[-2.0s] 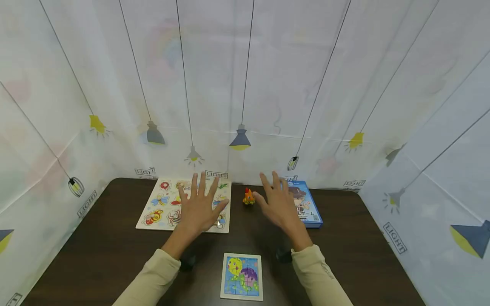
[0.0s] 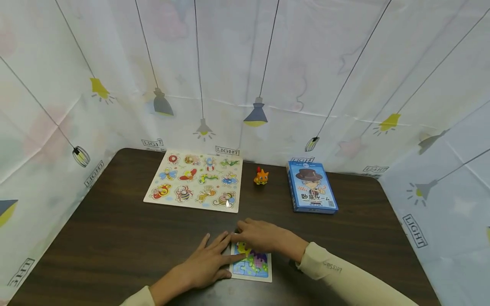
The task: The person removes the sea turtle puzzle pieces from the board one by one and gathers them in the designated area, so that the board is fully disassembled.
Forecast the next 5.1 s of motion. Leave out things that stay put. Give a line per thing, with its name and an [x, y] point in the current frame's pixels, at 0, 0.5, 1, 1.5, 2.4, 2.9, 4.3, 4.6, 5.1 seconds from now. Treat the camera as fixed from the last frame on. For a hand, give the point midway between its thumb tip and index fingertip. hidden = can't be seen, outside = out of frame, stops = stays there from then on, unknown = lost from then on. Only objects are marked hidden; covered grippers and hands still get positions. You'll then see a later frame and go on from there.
blue and yellow turtle-face corner puzzle piece: [240, 247] [240, 247] [240, 247] [240, 247] [242, 242] [281, 233] hidden hidden [282, 230]
right hand: [245, 242] [245, 243] [246, 243] [246, 242] [245, 238] [287, 227] [258, 238] stops

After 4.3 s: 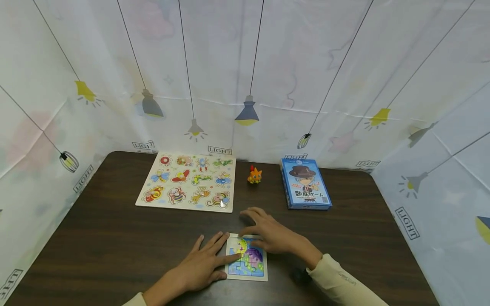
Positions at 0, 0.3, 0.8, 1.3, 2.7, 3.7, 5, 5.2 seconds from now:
yellow and blue edge puzzle piece: [245, 244] [245, 244] [244, 244] [244, 244] [292, 232] stops
right hand: [253, 237] [252, 241] [251, 240] [250, 241] [297, 226] [296, 224] [262, 241] [261, 241]

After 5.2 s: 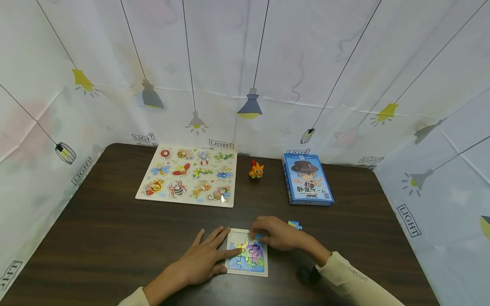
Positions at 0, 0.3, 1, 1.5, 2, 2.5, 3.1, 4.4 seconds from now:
light blue corner puzzle piece with a purple tip: [259, 238] [259, 237] [309, 228] stops
right hand: [262, 236] [265, 232] [314, 221] [314, 221] [315, 221] [267, 227] [239, 245] [246, 239]

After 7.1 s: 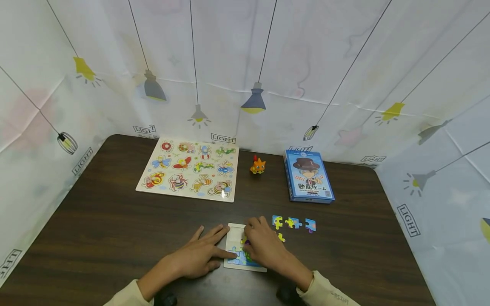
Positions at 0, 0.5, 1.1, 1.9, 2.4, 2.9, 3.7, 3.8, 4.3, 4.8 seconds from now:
yellow, green and purple center puzzle piece: [244, 246] [246, 245] [246, 245] [295, 240] stops
purple turtle-shell edge puzzle piece: [257, 248] [257, 248] [257, 248] [257, 248] [257, 248] [257, 248] [255, 247] [255, 247] [258, 245] [305, 236]
right hand: [253, 239] [253, 239] [255, 236] [301, 233] [300, 232] [285, 236] [261, 245] [261, 245] [264, 241] [310, 233]

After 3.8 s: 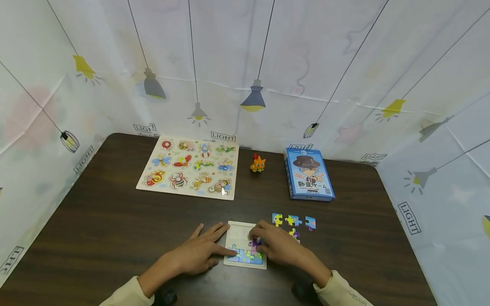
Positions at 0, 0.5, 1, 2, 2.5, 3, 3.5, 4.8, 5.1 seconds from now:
purple turtle-shell edge puzzle piece: [255, 244] [257, 243] [305, 233] [309, 241] stops
blue corner puzzle piece: [234, 256] [234, 256] [234, 256] [234, 256] [234, 256] [234, 256] [238, 252] [277, 256] [276, 256]
right hand: [260, 242] [264, 238] [309, 230] [314, 233] [309, 227] [246, 247] [243, 249] [284, 248] [282, 247]

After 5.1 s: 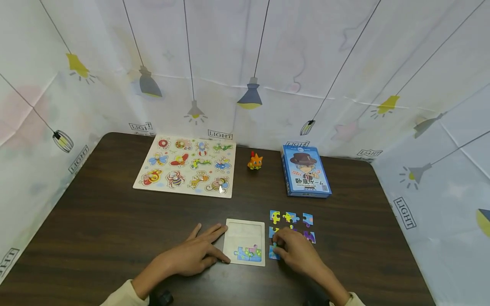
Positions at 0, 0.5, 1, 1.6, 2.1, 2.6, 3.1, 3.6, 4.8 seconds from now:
blue and green edge puzzle piece: [243, 254] [243, 254] [242, 254] [242, 254] [243, 254] [244, 255] [293, 254] [291, 254] [296, 254]
right hand: [280, 244] [276, 241] [250, 248] [252, 250] [251, 248] [254, 249] [298, 248] [298, 247] [262, 250]

